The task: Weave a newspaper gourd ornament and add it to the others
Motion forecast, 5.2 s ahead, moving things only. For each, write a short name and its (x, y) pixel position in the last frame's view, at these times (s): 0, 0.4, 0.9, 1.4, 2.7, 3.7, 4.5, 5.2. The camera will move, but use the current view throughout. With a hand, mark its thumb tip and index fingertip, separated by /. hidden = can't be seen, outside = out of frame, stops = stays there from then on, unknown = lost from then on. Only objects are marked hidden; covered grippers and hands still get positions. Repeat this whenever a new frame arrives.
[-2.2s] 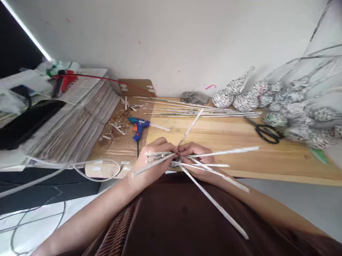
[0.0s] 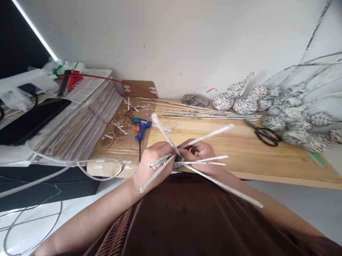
left hand: (172, 154)/(177, 159) (172, 154)/(177, 156) (175, 154)/(176, 158) (173, 152)/(176, 156) (174, 153)/(179, 154) (179, 161)/(184, 161) (175, 151)/(175, 153) (171, 145)/(175, 145)
right hand: (178, 149)/(179, 150) (181, 157)/(179, 156) (182, 161)/(179, 157) (183, 157)/(178, 157) (181, 149)/(181, 149) (178, 145)/(179, 150) (183, 159)/(179, 148) (177, 156)/(176, 145)

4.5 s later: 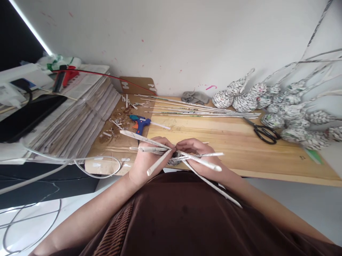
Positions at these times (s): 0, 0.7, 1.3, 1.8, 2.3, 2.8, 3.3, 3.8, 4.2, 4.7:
left hand: (174, 148)/(174, 151) (170, 143)/(174, 142) (170, 149)/(175, 145) (172, 150)/(179, 149) (170, 150)/(170, 152) (171, 149)/(172, 148) (184, 154)/(173, 150) (171, 150)/(173, 148) (170, 151)/(171, 151) (171, 153)/(172, 154)
right hand: (182, 157)/(178, 146) (176, 153)/(175, 142) (175, 147)/(174, 145) (175, 148)/(175, 149) (177, 148)/(175, 146) (178, 149)/(175, 148) (176, 152)/(175, 151) (178, 152)/(175, 152) (181, 156)/(178, 150) (179, 157)/(178, 152)

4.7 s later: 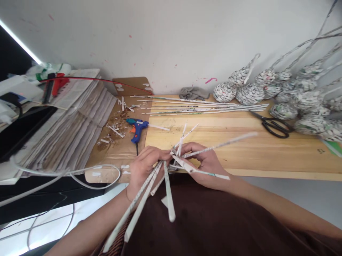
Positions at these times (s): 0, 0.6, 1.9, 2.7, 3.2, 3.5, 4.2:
left hand: (170, 159)/(171, 160) (170, 164)/(174, 161) (169, 158)/(170, 145) (171, 155)/(175, 158) (173, 159)/(176, 161) (172, 158)/(177, 158) (172, 160)/(177, 162)
right hand: (179, 162)/(178, 156) (182, 158)/(182, 156) (188, 142)/(182, 158) (188, 141)/(184, 158) (180, 154)/(185, 155) (180, 155)/(182, 150) (175, 153)/(174, 147)

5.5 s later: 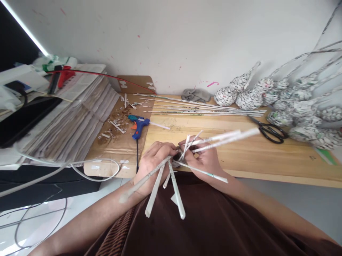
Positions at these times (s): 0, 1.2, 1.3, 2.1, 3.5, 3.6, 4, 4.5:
left hand: (171, 154)/(176, 156) (175, 157)/(180, 155) (178, 159)/(181, 156) (171, 155)/(173, 155) (171, 155)/(173, 155) (170, 155)/(174, 155) (174, 152)/(179, 149) (175, 154)/(179, 156)
right hand: (181, 149)/(181, 149) (183, 152)/(185, 151) (183, 151)/(185, 151) (180, 156)/(183, 155) (184, 153)/(181, 156) (184, 155)/(182, 158) (182, 149)/(183, 149) (180, 150)/(179, 148)

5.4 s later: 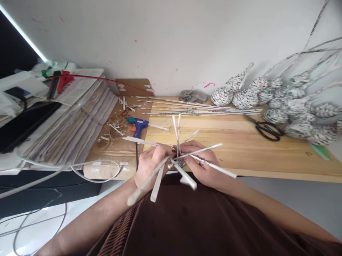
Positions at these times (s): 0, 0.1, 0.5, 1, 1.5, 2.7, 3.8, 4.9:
right hand: (182, 154)/(173, 153) (184, 152)/(175, 150) (186, 152)/(176, 152) (189, 150)/(182, 149) (187, 152)/(181, 153) (182, 147)/(183, 147) (178, 144)/(181, 146) (182, 156)/(182, 149)

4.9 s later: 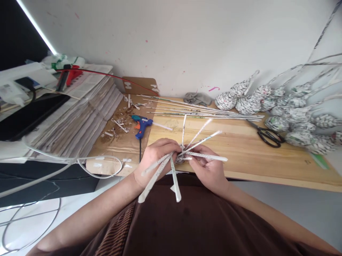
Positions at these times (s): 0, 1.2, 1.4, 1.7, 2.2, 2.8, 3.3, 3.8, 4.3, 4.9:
partly woven newspaper gourd with spokes: (180, 156) (180, 155) (179, 155) (178, 155) (176, 154) (183, 155) (185, 156) stops
left hand: (176, 152)/(183, 153) (180, 150)/(185, 148) (181, 149)/(184, 142) (182, 146)/(177, 148) (178, 150)/(178, 151) (181, 153)/(181, 149) (182, 154)/(181, 153) (184, 157)/(186, 156) stops
right hand: (187, 156)/(186, 149) (185, 153)/(180, 155) (184, 153)/(179, 155) (187, 150)/(181, 151) (186, 148)/(183, 149) (189, 148)/(186, 148) (188, 149)/(188, 150) (192, 147)/(185, 140) (186, 150)/(181, 142) (192, 149)/(191, 153)

